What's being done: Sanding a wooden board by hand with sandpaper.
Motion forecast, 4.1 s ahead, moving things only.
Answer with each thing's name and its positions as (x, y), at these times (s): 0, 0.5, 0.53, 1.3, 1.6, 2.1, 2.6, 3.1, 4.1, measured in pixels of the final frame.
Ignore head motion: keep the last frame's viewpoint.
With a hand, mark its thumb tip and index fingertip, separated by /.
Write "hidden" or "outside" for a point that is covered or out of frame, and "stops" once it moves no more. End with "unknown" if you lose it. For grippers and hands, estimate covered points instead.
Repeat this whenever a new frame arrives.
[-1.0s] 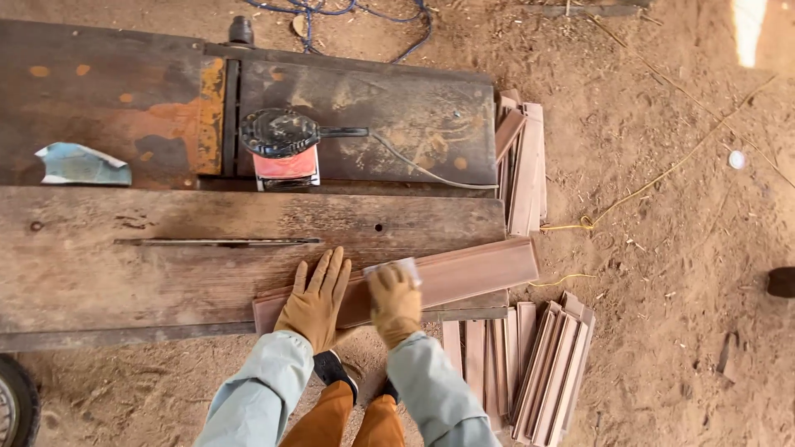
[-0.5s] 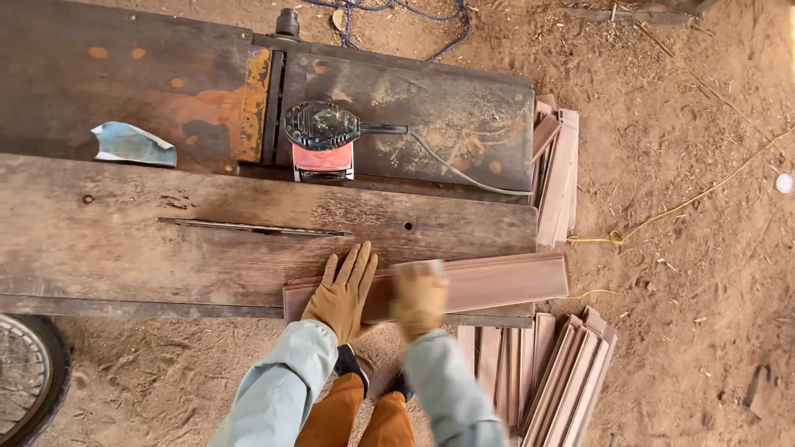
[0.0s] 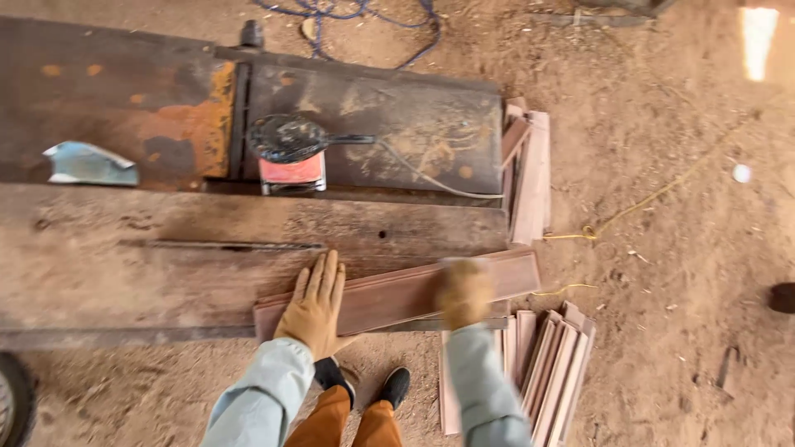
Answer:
long reddish-brown wooden board: (397, 296) (396, 297) (396, 299) (395, 301) (393, 299) (397, 302) (402, 297) (404, 296) (390, 271)
small gray sandpaper piece: (462, 269) (481, 266) (474, 270) (536, 271) (540, 271) (500, 281) (434, 272) (439, 289) (480, 409)
left hand: (360, 336)/(339, 264) (359, 334)/(338, 264) (358, 334)/(338, 264) (358, 335)/(340, 265) (358, 335)/(340, 265) (358, 334)/(341, 264) (357, 334)/(342, 261) (357, 330)/(345, 259) (312, 310)/(334, 251)
right hand: (457, 273)/(450, 257) (478, 273)/(479, 258) (474, 278)/(471, 258) (519, 293)/(506, 271) (522, 291)/(510, 269) (507, 291)/(498, 276) (436, 302)/(413, 275) (440, 309)/(421, 285) (479, 404)/(474, 398)

